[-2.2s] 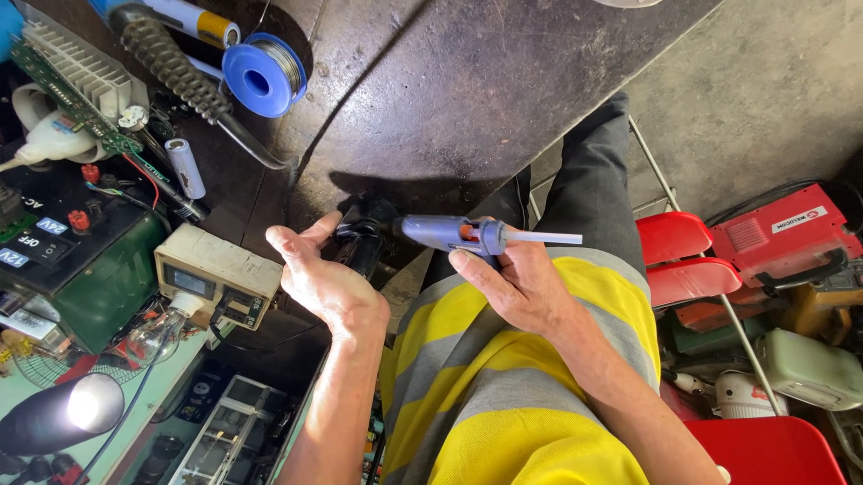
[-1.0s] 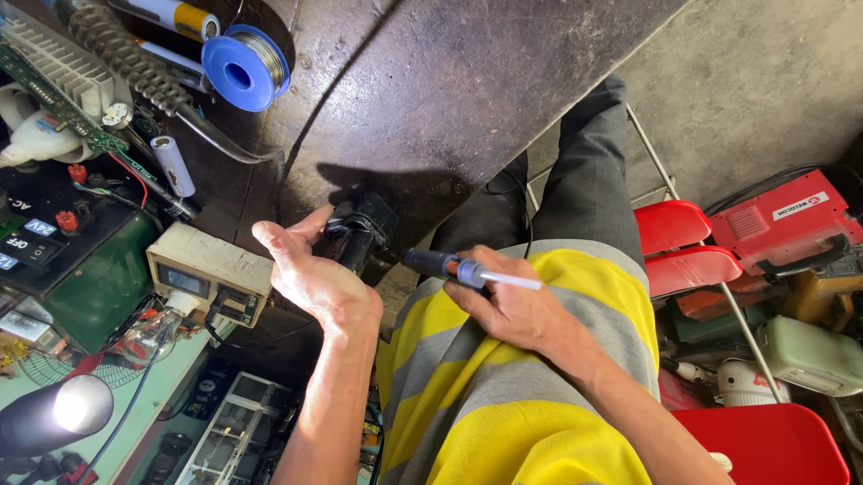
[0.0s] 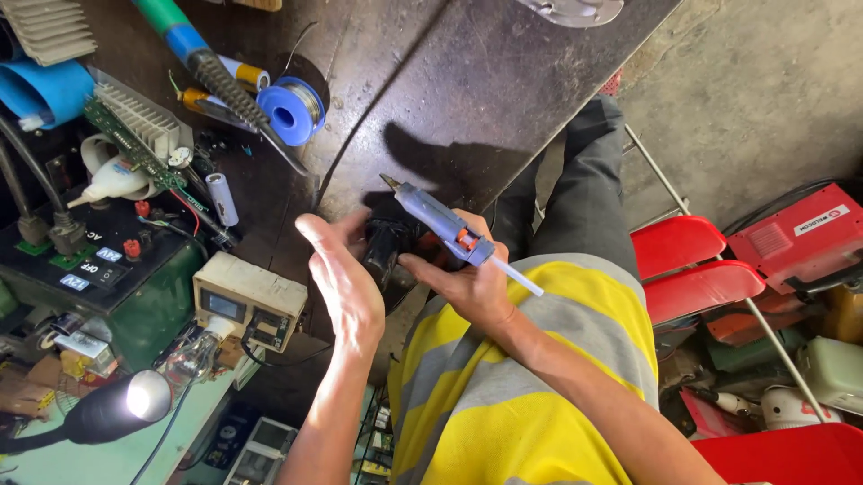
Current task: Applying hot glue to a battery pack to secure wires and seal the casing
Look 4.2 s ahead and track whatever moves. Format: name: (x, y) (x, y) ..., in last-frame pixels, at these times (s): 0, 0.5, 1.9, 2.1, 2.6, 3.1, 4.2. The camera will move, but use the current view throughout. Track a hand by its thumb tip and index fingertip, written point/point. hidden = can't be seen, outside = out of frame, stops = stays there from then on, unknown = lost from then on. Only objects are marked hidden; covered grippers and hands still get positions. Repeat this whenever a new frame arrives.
blue hot glue gun: (446, 226) (505, 230) (476, 229) (480, 229) (485, 247) (488, 224) (482, 224)
right hand: (406, 256)/(437, 230) (505, 254)/(495, 253) (488, 253)/(479, 252) (489, 255)/(481, 263) (486, 266)/(481, 285) (496, 237)/(469, 247) (503, 234)/(465, 259)

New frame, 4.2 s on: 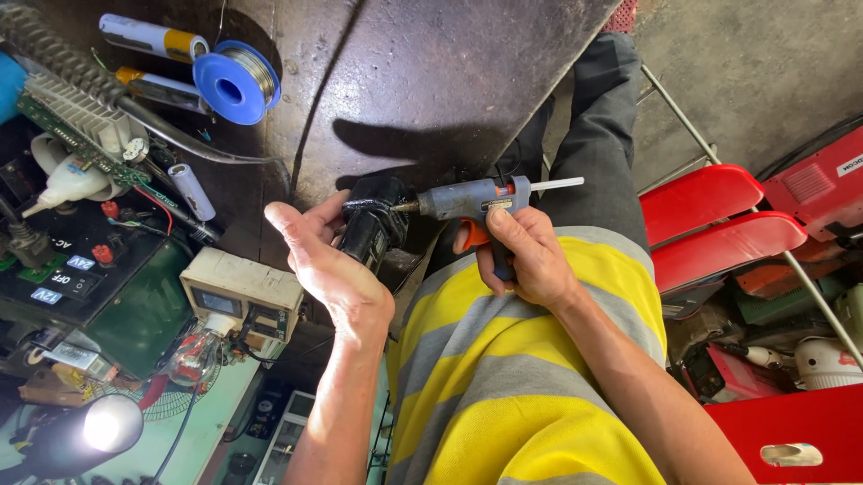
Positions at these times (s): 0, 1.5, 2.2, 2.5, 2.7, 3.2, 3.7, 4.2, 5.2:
blue hot glue gun: (479, 201) (462, 251) (468, 270) (457, 285) (449, 282) (451, 264) (441, 255) (477, 244) (455, 283)
left hand: (271, 209)/(343, 191) (271, 217)/(350, 181) (300, 235)/(360, 193) (375, 276)/(350, 196) (374, 273)/(342, 199) stops
right hand: (502, 211)/(461, 241) (468, 272)/(462, 234) (474, 299)/(473, 252) (463, 322)/(465, 276) (457, 312)/(457, 273) (452, 295)/(460, 248) (443, 286)/(455, 244) (467, 266)/(473, 286) (456, 309)/(462, 270)

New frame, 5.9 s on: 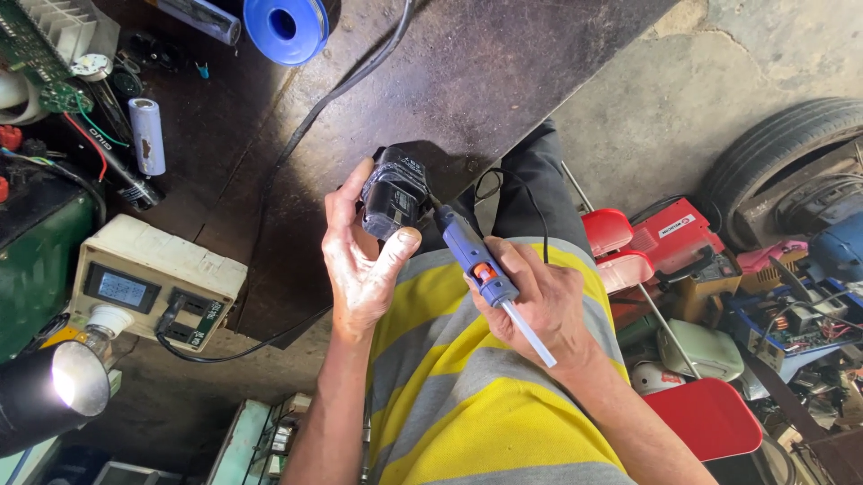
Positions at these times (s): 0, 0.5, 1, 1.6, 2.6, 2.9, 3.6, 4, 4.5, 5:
blue hot glue gun: (476, 256) (478, 262) (512, 226) (513, 202) (518, 203) (521, 207) (521, 204) (520, 214) (526, 216) (520, 211)
right hand: (468, 285)/(481, 248) (470, 287)/(483, 250) (502, 243)/(506, 288) (519, 219)/(509, 254) (525, 217)/(514, 240) (528, 219)/(517, 236) (527, 219)/(521, 243) (521, 229)/(525, 275) (525, 228)/(520, 266) (524, 227)/(525, 266)

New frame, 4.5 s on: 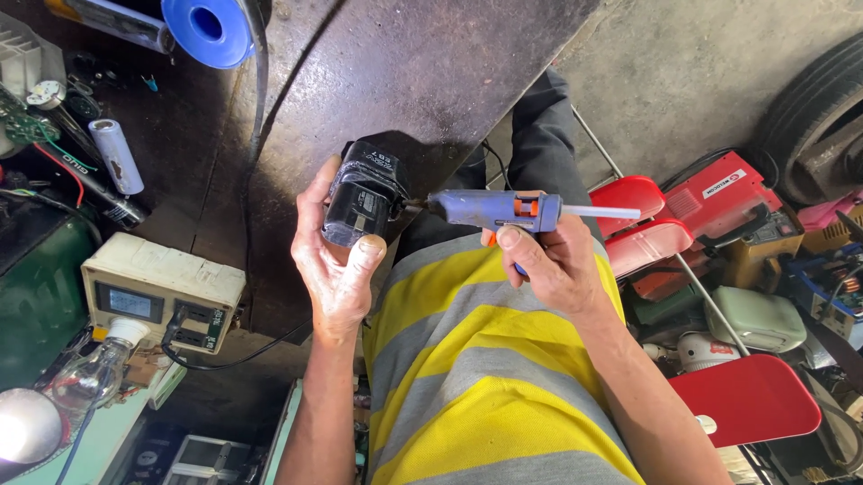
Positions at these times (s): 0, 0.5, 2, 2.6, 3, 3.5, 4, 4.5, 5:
black battery pack: (364, 195) (365, 195) (364, 196) (362, 193) (363, 194) (363, 193) (367, 197) (438, 266) (511, 244)
blue hot glue gun: (499, 210) (497, 203) (506, 187) (491, 158) (494, 170) (510, 176) (515, 177) (602, 161) (585, 205)
left hand: (376, 240)/(326, 163) (374, 240)/(326, 161) (379, 243)/(329, 163) (380, 242)/(328, 161) (378, 243)/(327, 161) (379, 239)/(326, 161) (364, 257)/(319, 175) (391, 237)/(400, 252) (486, 270)/(501, 224)
right hand: (496, 225)/(497, 266) (501, 221)/(507, 263) (516, 197)/(503, 213) (505, 172)/(508, 196) (506, 187)/(516, 221) (518, 193)/(518, 212) (547, 189)/(489, 213) (625, 164)/(574, 166) (606, 215)/(565, 224)

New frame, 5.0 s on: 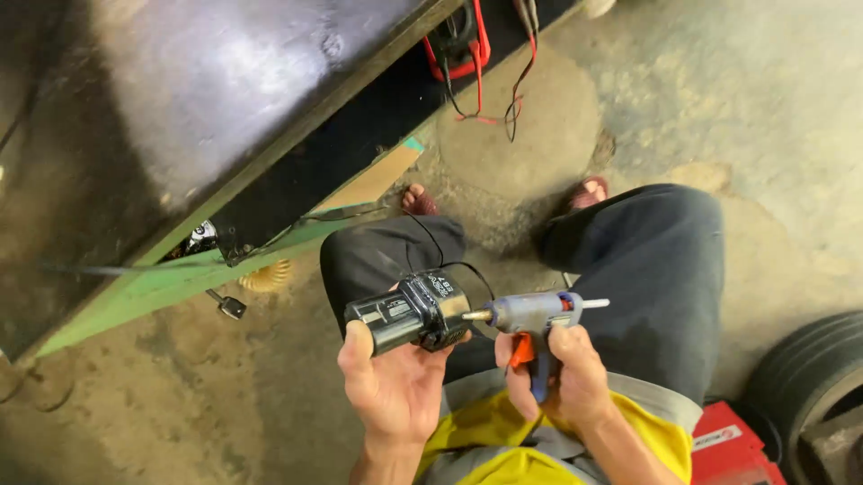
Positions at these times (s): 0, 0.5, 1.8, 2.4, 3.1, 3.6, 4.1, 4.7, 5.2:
black battery pack: (411, 314) (439, 383) (435, 329) (487, 348) (452, 357) (441, 329) stops
blue hot glue gun: (534, 315) (537, 363) (579, 346) (565, 306) (552, 317) (501, 368) (498, 368) stops
left hand: (353, 326)/(411, 287) (390, 390)/(444, 355) (399, 327)/(427, 302) (464, 377)/(492, 334) (446, 386)/(442, 319) (456, 362)/(428, 309) (465, 361)/(432, 308) (468, 359)/(433, 308) (478, 361)/(429, 303)
right hand: (558, 331)/(502, 344) (559, 375)/(509, 381) (591, 378)/(542, 349) (509, 359)/(520, 318) (547, 333)/(518, 349) (495, 386)/(504, 351) (493, 386)/(500, 352) (490, 382)/(500, 348) (489, 382)/(494, 347)

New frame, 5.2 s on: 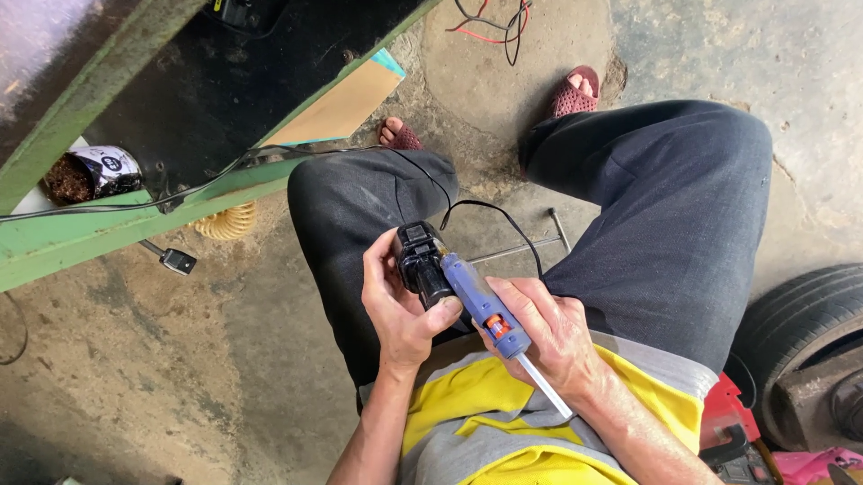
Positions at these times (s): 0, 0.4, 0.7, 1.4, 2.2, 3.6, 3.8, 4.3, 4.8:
blue hot glue gun: (483, 306) (503, 298) (539, 260) (526, 256) (524, 261) (498, 285) (499, 289) (505, 285) (511, 261)
left hand: (464, 300)/(399, 229) (457, 303)/(402, 229) (445, 306)/(413, 223) (421, 298)/(421, 226) (420, 294)/(423, 229) (421, 275)/(416, 214) (421, 273)/(414, 214) (416, 274)/(414, 214) (412, 279)/(419, 215)
right hand: (478, 325)/(485, 282) (495, 317)/(496, 290) (538, 270)/(532, 335) (535, 270)/(533, 328) (526, 271)/(533, 333) (495, 303)/(498, 269) (496, 308)/(499, 274) (502, 303)/(501, 275) (504, 279)/(515, 323)

